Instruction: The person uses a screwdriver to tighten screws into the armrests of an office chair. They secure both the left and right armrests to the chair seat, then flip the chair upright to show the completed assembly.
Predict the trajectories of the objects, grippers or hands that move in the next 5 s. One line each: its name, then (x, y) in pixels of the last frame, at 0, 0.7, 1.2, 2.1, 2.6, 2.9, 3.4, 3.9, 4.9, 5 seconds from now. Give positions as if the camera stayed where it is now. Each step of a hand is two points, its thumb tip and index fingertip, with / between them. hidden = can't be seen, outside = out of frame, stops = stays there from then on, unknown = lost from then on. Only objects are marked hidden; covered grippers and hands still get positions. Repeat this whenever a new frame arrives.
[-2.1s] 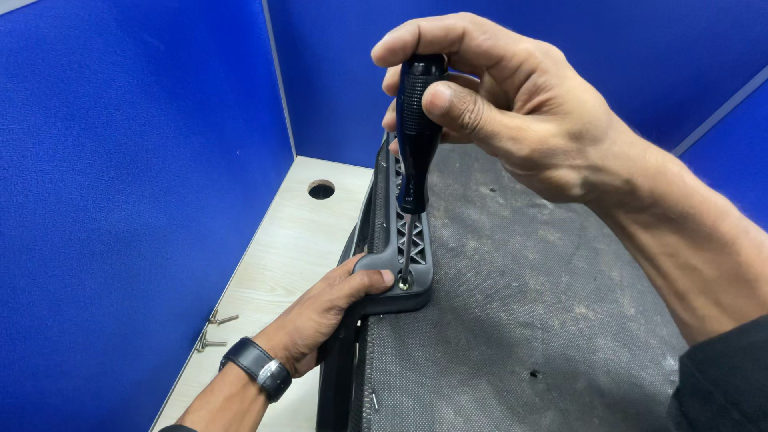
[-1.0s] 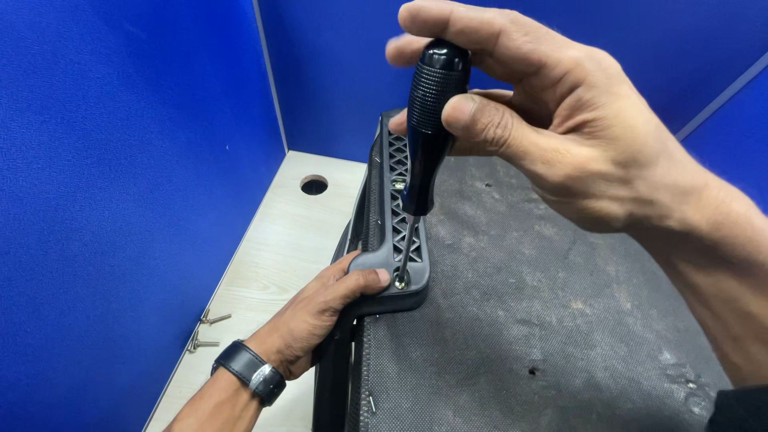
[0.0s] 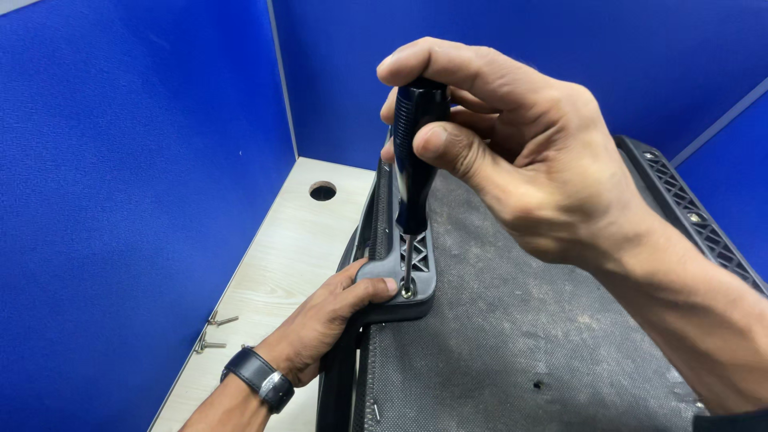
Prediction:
black-handled screwdriver: (415, 182) (636, 166) outside outside outside outside outside outside hidden hidden
black office chair seat with armrests: (530, 314) (530, 314) (530, 314) (629, 323) (619, 320) (626, 302) (715, 306) outside (595, 390) (596, 383)
left hand: (388, 285)/(399, 279) (388, 271)/(393, 273) (375, 279)/(393, 297) (436, 202)/(437, 222) (429, 221)/(417, 200) (437, 261)/(417, 199) (470, 248)/(455, 152) (445, 345)/(441, 296) (377, 324)/(378, 284) (378, 329)/(379, 286)
right hand: (423, 150)/(394, 80) (742, 80)/(719, 44) (765, 255)/outside (731, 273)/(764, 312) (706, 283)/(722, 307) (713, 310)/(730, 286) (766, 315)/outside (766, 393)/outside outside/(751, 402) (730, 430)/(740, 397)

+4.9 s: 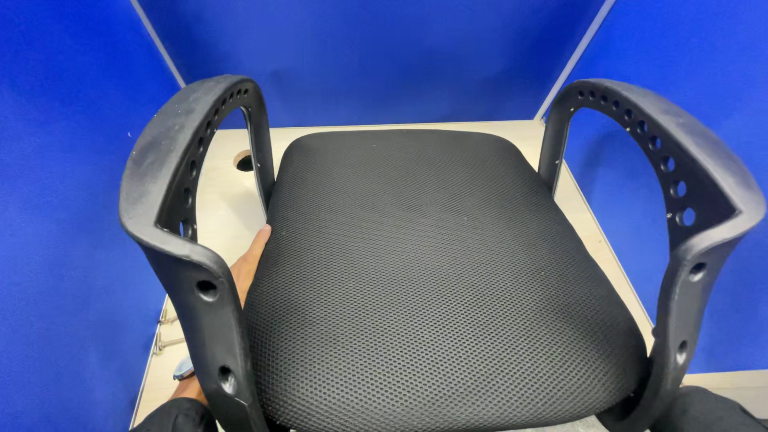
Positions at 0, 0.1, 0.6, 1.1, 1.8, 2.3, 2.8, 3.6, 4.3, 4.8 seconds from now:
black-handled screwdriver: hidden hidden hidden (632, 356) (624, 417) outside outside outside outside outside
black office chair seat with armrests: (426, 264) (429, 260) (412, 252) (407, 252) (398, 278) (393, 278) (393, 259) (396, 272) (392, 264) (398, 260)
left hand: (272, 260)/(264, 227) (273, 263)/(264, 228) (265, 279)/(256, 231) (229, 292)/(244, 246) (279, 422)/(219, 373) (286, 426)/(216, 366) outside/(228, 389) (300, 427)/(238, 380) (298, 402)/(249, 365) (313, 396)/(246, 366)
right hand: (546, 277)/(558, 251) (544, 275)/(553, 250) (542, 269)/(544, 247) (564, 262)/(565, 245) (560, 376)/(585, 360) (548, 371)/(573, 354) (566, 411)/(589, 343) (550, 383)/(579, 357) (549, 371)/(579, 361) (546, 372)/(572, 368)

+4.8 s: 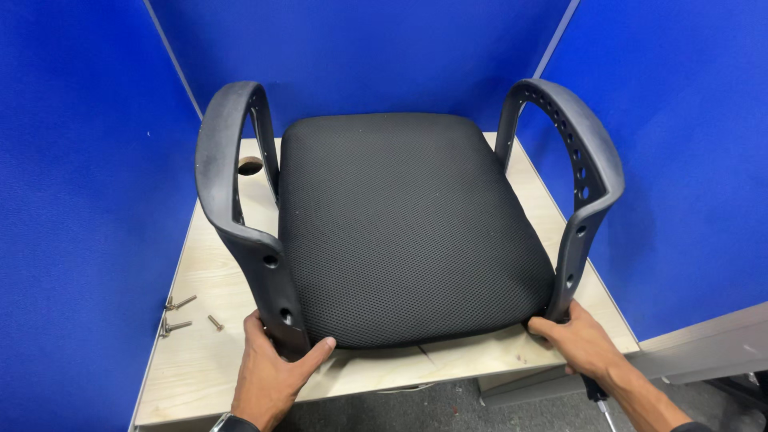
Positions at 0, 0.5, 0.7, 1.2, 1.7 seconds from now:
black-handled screwdriver: (593, 386) (597, 392) (597, 401) (608, 407) (573, 369)
black office chair seat with armrests: (406, 226) (406, 231) (406, 233) (416, 244) (409, 249)
left hand: (333, 337)/(267, 316) (325, 339)/(269, 339) (321, 339)/(266, 337) (303, 358)/(255, 336) (324, 382)/(249, 350)
right hand: (531, 323)/(552, 322) (531, 332)/(547, 324) (535, 341)/(549, 330) (547, 341)/(568, 337) (532, 359)/(555, 356)

